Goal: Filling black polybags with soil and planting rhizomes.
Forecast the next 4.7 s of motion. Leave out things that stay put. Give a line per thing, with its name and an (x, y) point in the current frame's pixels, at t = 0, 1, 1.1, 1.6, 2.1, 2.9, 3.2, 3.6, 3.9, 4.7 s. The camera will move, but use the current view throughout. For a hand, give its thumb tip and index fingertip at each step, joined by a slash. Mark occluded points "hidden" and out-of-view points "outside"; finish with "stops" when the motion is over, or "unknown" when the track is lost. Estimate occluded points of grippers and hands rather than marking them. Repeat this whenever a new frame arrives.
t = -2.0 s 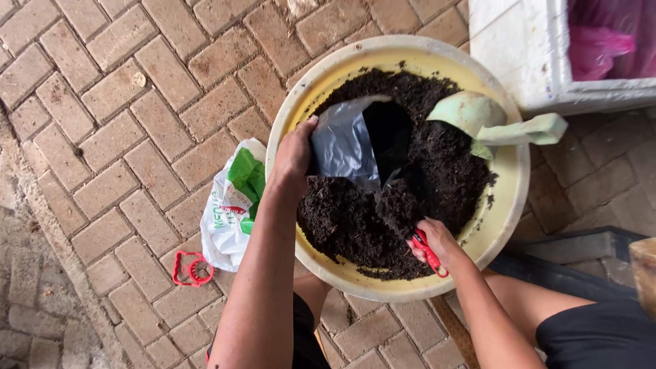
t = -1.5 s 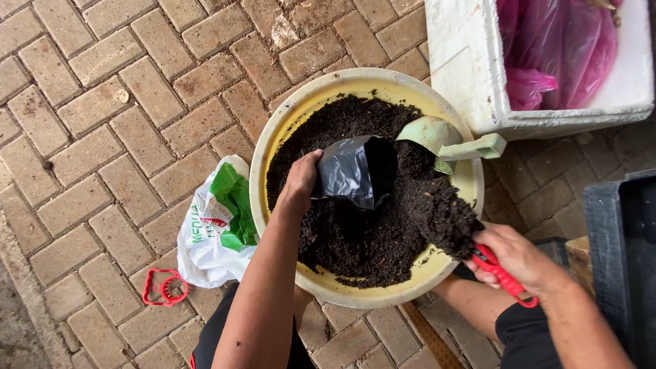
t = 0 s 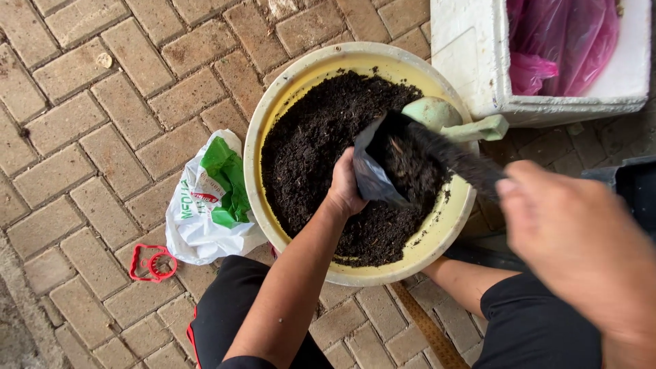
black polybag: (390, 162) (407, 114) (407, 113) (403, 104) (410, 105) (384, 171) (408, 186) (409, 181) (400, 182) (372, 178)
red-handled trowel: (472, 169) (372, 226) (375, 230) (376, 223) (369, 220) (507, 239) (509, 219) (480, 185) (480, 185) hidden
left hand: (357, 145)/(387, 149) (350, 113)/(377, 121) (351, 114)/(376, 121) (341, 103)/(366, 111) (345, 106)/(364, 112) (340, 144)/(359, 154) (372, 161)/(397, 169) (373, 153)/(402, 166) (366, 155)/(394, 173) (337, 161)/(378, 157)
right hand: (502, 194)/(511, 202) (376, 217)/(373, 212) (376, 220)/(370, 217) (369, 217)/(370, 217) (363, 212)/(362, 213) (516, 218)/(505, 249) (510, 201)/(511, 232) (489, 191)/(493, 205) (514, 210)/(522, 213) (383, 243)/(388, 242)

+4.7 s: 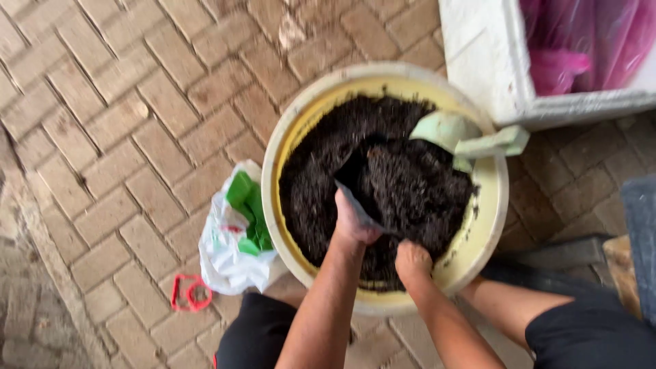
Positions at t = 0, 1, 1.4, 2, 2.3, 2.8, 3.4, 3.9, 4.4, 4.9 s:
black polybag: (381, 187) (411, 198) (416, 208) (419, 215) (426, 216) (429, 227) (427, 202) (435, 211) (440, 221) (441, 236)
left hand: (345, 172)/(386, 166) (345, 175)/(391, 167) (356, 179)/(395, 176) (367, 190)/(403, 184) (369, 193)/(405, 189) (387, 192)/(411, 197) (376, 189)/(391, 181) (403, 197)/(402, 174) (403, 206)/(413, 208) (418, 231)/(422, 214)
right hand: (406, 253)/(412, 252) (468, 222)/(451, 230) (471, 217)/(465, 233) (479, 205)/(470, 222) (492, 208)/(478, 223) (468, 200)/(464, 204) (449, 233)/(450, 250) (473, 226)/(457, 226) (472, 235)/(464, 250) (468, 245)/(456, 259)

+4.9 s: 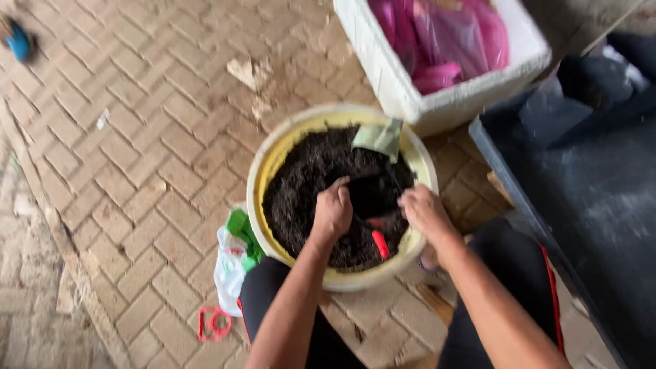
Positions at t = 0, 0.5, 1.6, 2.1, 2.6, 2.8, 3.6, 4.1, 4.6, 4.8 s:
black polybag: (374, 195) (402, 176) (557, 103) (557, 104) (559, 117) (569, 106) (549, 106) (555, 103) (538, 110) (537, 107)
left hand: (341, 186)/(348, 178) (367, 161)/(371, 178) (529, 80)/(496, 83) (503, 111)/(503, 122) (507, 120)/(491, 124) (536, 96)/(518, 79) (524, 85)/(527, 61) (537, 72)/(531, 56) (487, 99)/(483, 106) (491, 98)/(487, 99)
right hand: (407, 201)/(403, 215) (430, 191)/(428, 201) (583, 125)/(565, 141) (590, 111)/(577, 123) (591, 123)/(581, 133) (583, 137)/(579, 117) (587, 118)/(591, 108) (575, 119)/(572, 127) (567, 126)/(561, 136) (560, 125)/(558, 143)

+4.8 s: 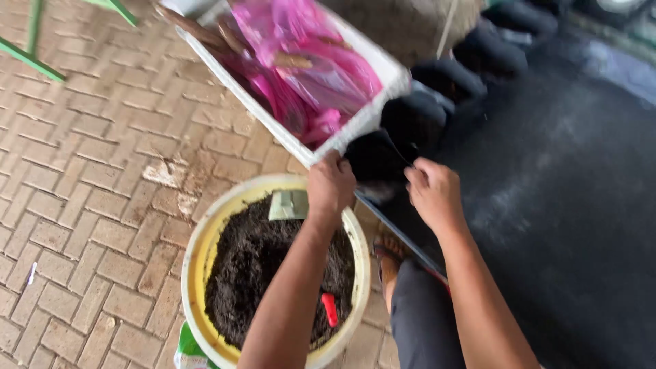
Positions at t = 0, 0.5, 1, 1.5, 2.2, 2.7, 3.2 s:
black polybag: (376, 164) (377, 166) (388, 165) (383, 156) (375, 171) (375, 180) (375, 180)
left hand: (344, 161)/(344, 161) (341, 163)/(341, 167) (359, 150)/(347, 136) (354, 136)/(352, 131) (367, 190)/(366, 194) (387, 143)/(395, 118) (377, 115)/(372, 112)
right hand: (408, 167)/(415, 183) (413, 163)/(413, 181) (401, 176)/(408, 200) (401, 170)/(399, 188) (409, 159)/(410, 160) (425, 156)/(420, 146) (429, 122)/(441, 141)

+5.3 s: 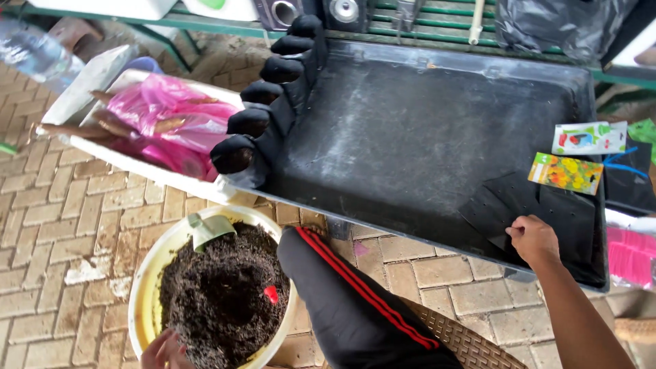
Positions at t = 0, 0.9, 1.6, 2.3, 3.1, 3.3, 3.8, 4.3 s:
black polybag: (502, 210) (396, 205) (222, 267) (191, 291) (165, 283) (169, 283) (181, 275) (178, 275)
left hand: (168, 336)/(168, 326) (215, 324)/(215, 312) (211, 284)/(212, 284) (170, 280)/(180, 277) (155, 273)/(158, 284) (159, 275)/(161, 285) (172, 278)/(167, 281) (159, 288)/(153, 277)
right hand: (508, 228)/(516, 229) (383, 185)/(379, 180) (240, 255)/(234, 253) (195, 281)/(196, 280) (166, 274)/(163, 275) (174, 273)/(180, 274) (175, 256)/(175, 257) (187, 260)/(188, 261)

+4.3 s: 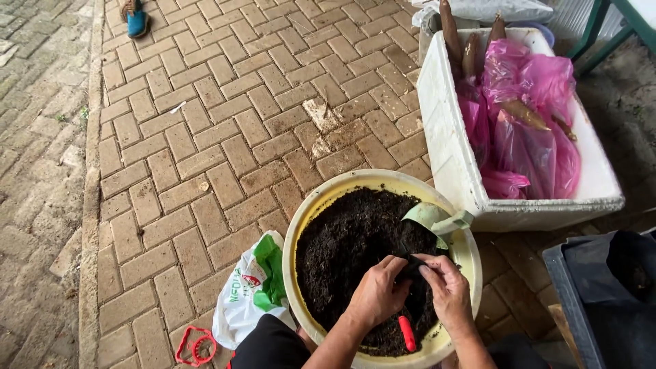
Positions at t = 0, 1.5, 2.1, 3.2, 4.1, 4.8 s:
red-handled trowel: (405, 328) (405, 328) (405, 328) (401, 281) (374, 233) (374, 233)
black polybag: (413, 279) (404, 272) (405, 275) (367, 220) (377, 222) (384, 228)
left hand: (404, 279)/(409, 263) (383, 290)/(394, 264) (388, 294)/(402, 265) (338, 235)/(348, 210) (353, 234)/(362, 211) (357, 195)/(352, 197)
right hand: (422, 268)/(418, 267) (419, 275)/(416, 270) (403, 294)/(398, 289) (416, 300)/(417, 304) (407, 232)/(397, 226) (381, 244)/(377, 230)

